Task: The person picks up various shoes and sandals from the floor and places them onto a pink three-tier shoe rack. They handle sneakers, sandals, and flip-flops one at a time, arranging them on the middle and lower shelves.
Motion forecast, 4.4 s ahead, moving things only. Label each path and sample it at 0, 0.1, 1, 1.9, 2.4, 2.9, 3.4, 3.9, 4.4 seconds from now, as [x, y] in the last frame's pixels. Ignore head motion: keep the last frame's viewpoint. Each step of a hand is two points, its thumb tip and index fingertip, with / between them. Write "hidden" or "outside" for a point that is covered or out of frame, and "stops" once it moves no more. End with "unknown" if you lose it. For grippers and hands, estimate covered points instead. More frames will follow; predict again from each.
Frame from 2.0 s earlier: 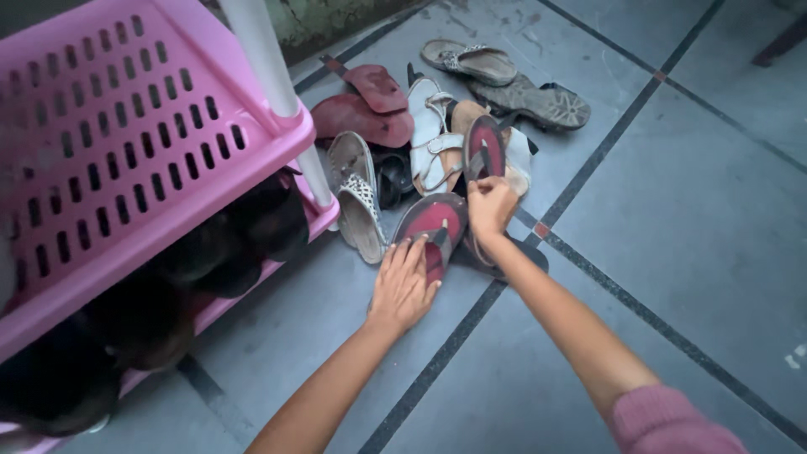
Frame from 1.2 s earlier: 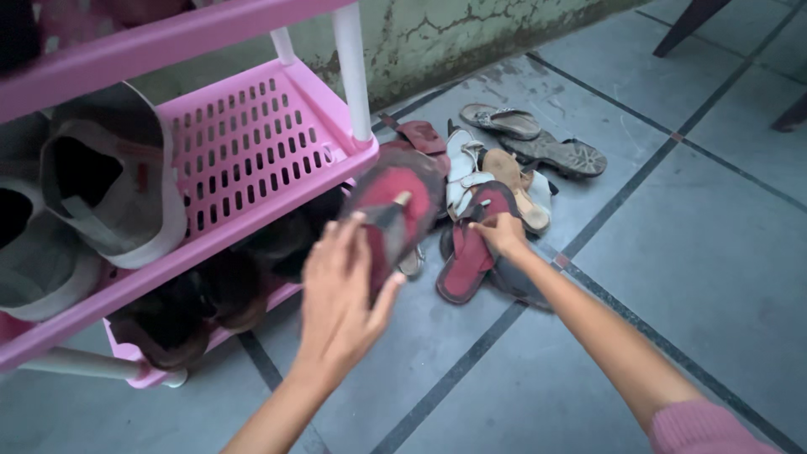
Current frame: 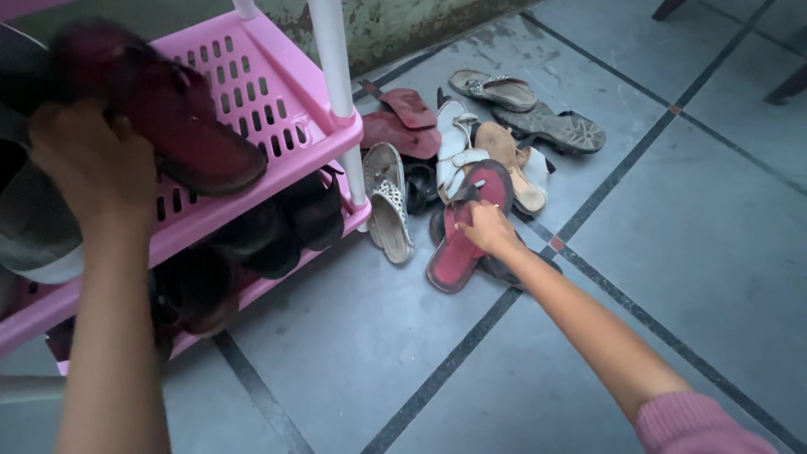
red and grey flip-flop: [158, 111] [174, 112] [173, 112] [86, 160] stops
red and grey flip-flop: [469, 227] [469, 227] [473, 224] [453, 233] [404, 271] [384, 269] [335, 284] [229, 77] [228, 86]
left hand: [108, 142]/[107, 138] [109, 137]/[113, 127] [163, 150]/[153, 139] [243, 186]/[229, 172] [405, 299]/[376, 288] [380, 289]/[363, 279] [319, 267]/[296, 266] [194, 68]/[166, 65] [263, 143]/[205, 102]
right hand: [458, 227]/[470, 209] [459, 230]/[470, 211] [479, 220]/[497, 214] [460, 218]/[471, 201] [416, 251]/[424, 230] [407, 255]/[412, 233] [414, 251]/[426, 215] [435, 245]/[446, 218] [432, 250]/[440, 224]

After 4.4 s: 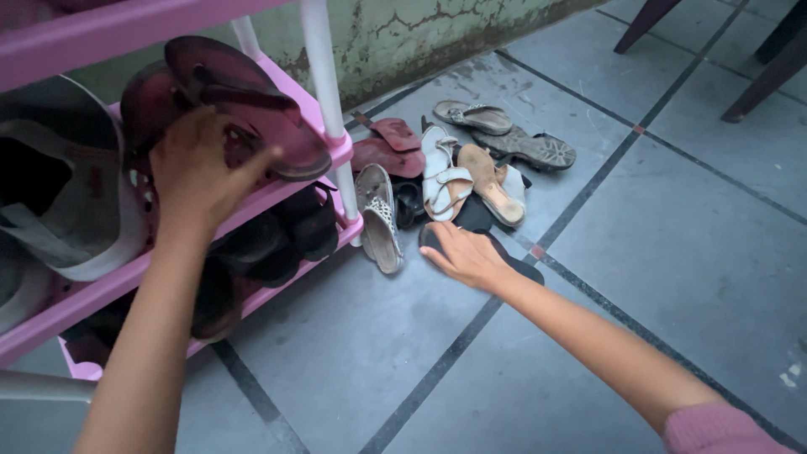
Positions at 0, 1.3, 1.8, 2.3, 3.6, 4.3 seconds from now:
red and grey flip-flop: [158, 120] [186, 141] [186, 150] [167, 142] [167, 135] [167, 135]
left hand: [276, 155]/[227, 122] [164, 147]/[128, 126] [138, 151]/[111, 134] [119, 132]/[108, 112] [386, 284]/[385, 256] [385, 284]/[379, 269]
right hand: [424, 251]/[431, 228] [440, 264]/[447, 239] [441, 265]/[447, 240] [443, 266]/[450, 241] [480, 263]/[485, 247] [456, 236]/[454, 218]

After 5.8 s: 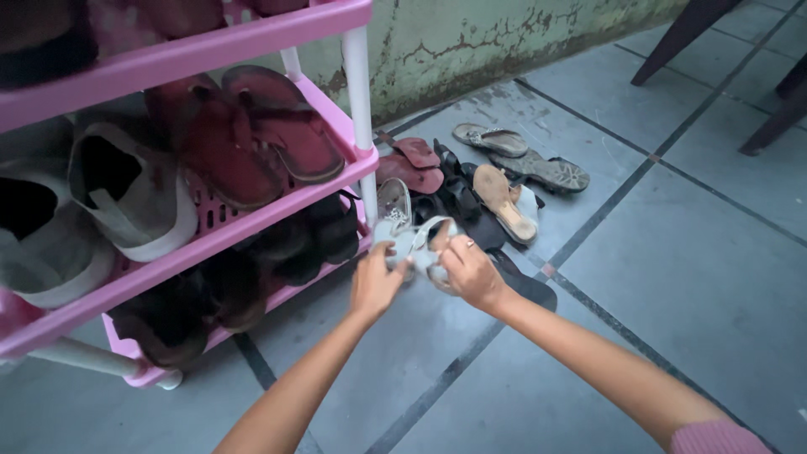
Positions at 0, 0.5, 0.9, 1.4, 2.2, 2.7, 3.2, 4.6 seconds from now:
white strappy sandal: [416, 246] [391, 268] [393, 294] [401, 272] [210, 120] [204, 122] [218, 127] [212, 128]
left hand: [408, 257]/[392, 242] [405, 280]/[382, 258] [406, 314]/[396, 281] [394, 274]/[396, 250] [186, 112]/[187, 85] [187, 136]/[199, 112] [210, 128]/[200, 117] [391, 241]/[392, 221]
right hand: [441, 262]/[444, 259] [435, 303]/[429, 296] [436, 325]/[444, 306] [463, 277]/[480, 270] [465, 284]/[485, 278] [465, 287]/[487, 281] [467, 287]/[487, 279] [530, 216]/[551, 217]

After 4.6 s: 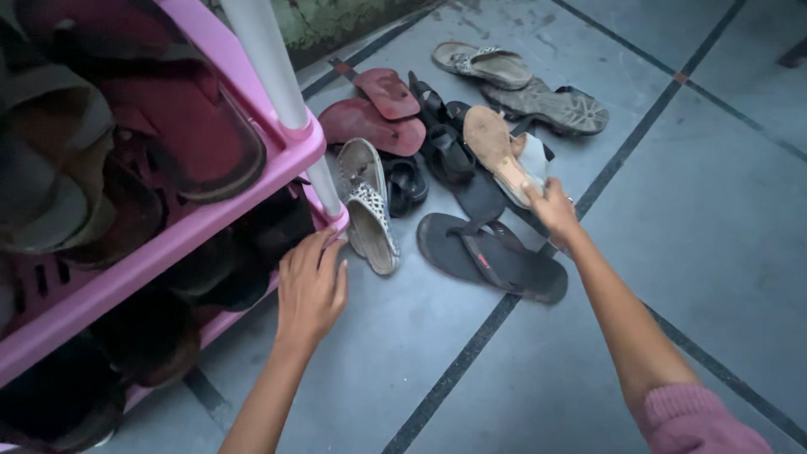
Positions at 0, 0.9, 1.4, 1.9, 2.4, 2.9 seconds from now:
white strappy sandal: [44, 145] [44, 145] [44, 145] [44, 145] [30, 130] [29, 134]
white strappy sandal: [507, 156] [480, 168] [503, 169] [412, 305] [71, 125] [79, 106]
left hand: [345, 266]/[341, 239] [336, 292]/[338, 270] [281, 290]/[285, 270] [136, 268]/[70, 221] [55, 253]/outside [74, 249]/outside
right hand: [525, 184]/[550, 180] [494, 212]/[493, 201] [506, 190]/[514, 187] [417, 286]/[429, 279] [139, 232]/[141, 216] [105, 184]/[98, 137]

